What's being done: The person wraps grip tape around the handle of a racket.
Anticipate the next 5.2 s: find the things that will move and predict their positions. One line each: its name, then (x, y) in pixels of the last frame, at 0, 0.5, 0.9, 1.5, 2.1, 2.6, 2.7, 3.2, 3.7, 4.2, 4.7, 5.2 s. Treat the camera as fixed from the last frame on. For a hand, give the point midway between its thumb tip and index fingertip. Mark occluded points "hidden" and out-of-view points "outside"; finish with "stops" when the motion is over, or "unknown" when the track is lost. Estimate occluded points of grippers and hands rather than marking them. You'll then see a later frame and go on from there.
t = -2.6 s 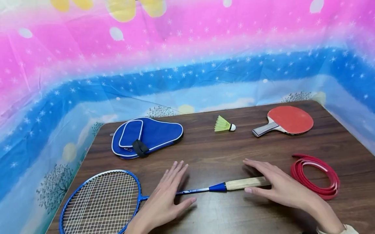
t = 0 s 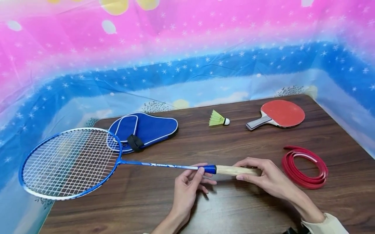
blue and white badminton racket: (139, 163) (136, 169) (135, 174) (137, 172) (139, 170) (140, 169) (140, 169) (142, 170) (142, 166) stops
coil of red grip tape: (305, 167) (305, 167) (305, 167) (304, 171) (276, 166) (270, 163) (268, 163) (266, 164) (266, 164) (265, 166) stops
left hand: (200, 164) (204, 168) (204, 169) (205, 170) (206, 171) (207, 172) (207, 172) (209, 175) (210, 176) (213, 178) stops
right hand: (231, 169) (229, 172) (234, 162) (283, 143) (256, 146) (231, 173) (229, 172) (222, 172) (221, 175) (219, 176) (227, 175) (225, 171)

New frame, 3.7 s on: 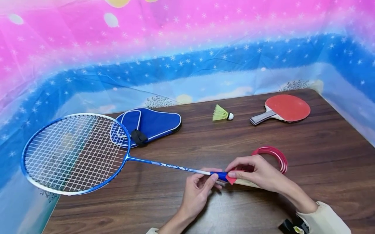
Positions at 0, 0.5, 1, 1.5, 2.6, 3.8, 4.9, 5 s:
left hand: (213, 170) (216, 173) (216, 172) (217, 173) (217, 173) (217, 172) (220, 175) (221, 175)

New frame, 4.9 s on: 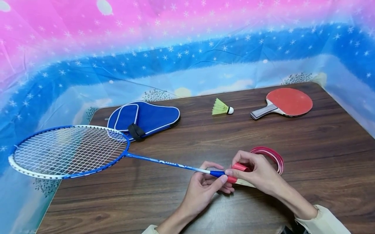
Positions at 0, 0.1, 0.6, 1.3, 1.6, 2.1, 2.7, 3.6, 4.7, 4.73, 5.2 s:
blue and white badminton racket: (145, 159) (146, 159) (143, 163) (142, 163) (142, 162) (141, 158) (142, 163) (142, 163) (144, 161) (144, 161) (143, 167)
left hand: (218, 171) (219, 171) (220, 173) (219, 173) (221, 173) (221, 173) (221, 173) (224, 177) stops

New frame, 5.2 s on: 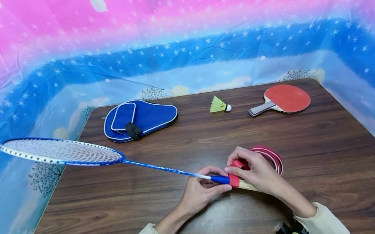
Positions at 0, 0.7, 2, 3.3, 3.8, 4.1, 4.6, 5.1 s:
blue and white badminton racket: (142, 165) (142, 166) (144, 154) (141, 160) (139, 163) (140, 165) (142, 161) (144, 152)
coil of red grip tape: (265, 157) (263, 160) (261, 158) (268, 162) (267, 159) (266, 160) (262, 162) (260, 163)
left hand: (222, 177) (221, 180) (218, 171) (220, 174) (220, 172) (218, 175) (218, 184) (214, 176)
right hand: (222, 166) (221, 168) (220, 164) (228, 169) (227, 168) (226, 171) (229, 179) (225, 176)

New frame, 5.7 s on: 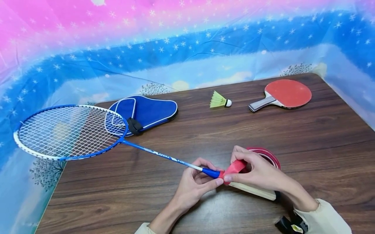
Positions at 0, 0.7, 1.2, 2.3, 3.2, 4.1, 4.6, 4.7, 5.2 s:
blue and white badminton racket: (141, 148) (137, 153) (136, 152) (138, 147) (134, 152) (141, 148) (141, 148) (141, 148) (144, 144)
left hand: (213, 171) (212, 171) (212, 168) (215, 171) (215, 173) (209, 162) (211, 167) (211, 168) (213, 170)
right hand: (225, 171) (221, 166) (220, 165) (221, 166) (220, 165) (221, 163) (222, 164) (221, 165) (226, 165)

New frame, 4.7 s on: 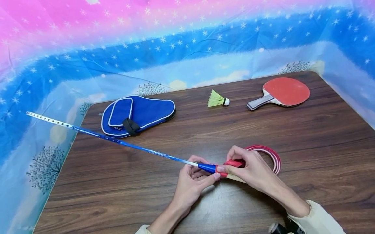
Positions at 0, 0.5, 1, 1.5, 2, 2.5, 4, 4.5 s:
blue and white badminton racket: (137, 148) (141, 144) (141, 146) (142, 144) (143, 142) (138, 144) (134, 150) (137, 148)
left hand: (209, 168) (211, 170) (211, 170) (211, 171) (211, 171) (214, 174) stops
right hand: (219, 165) (225, 165) (223, 165) (220, 170) (221, 178) (222, 179) (223, 169) (221, 172)

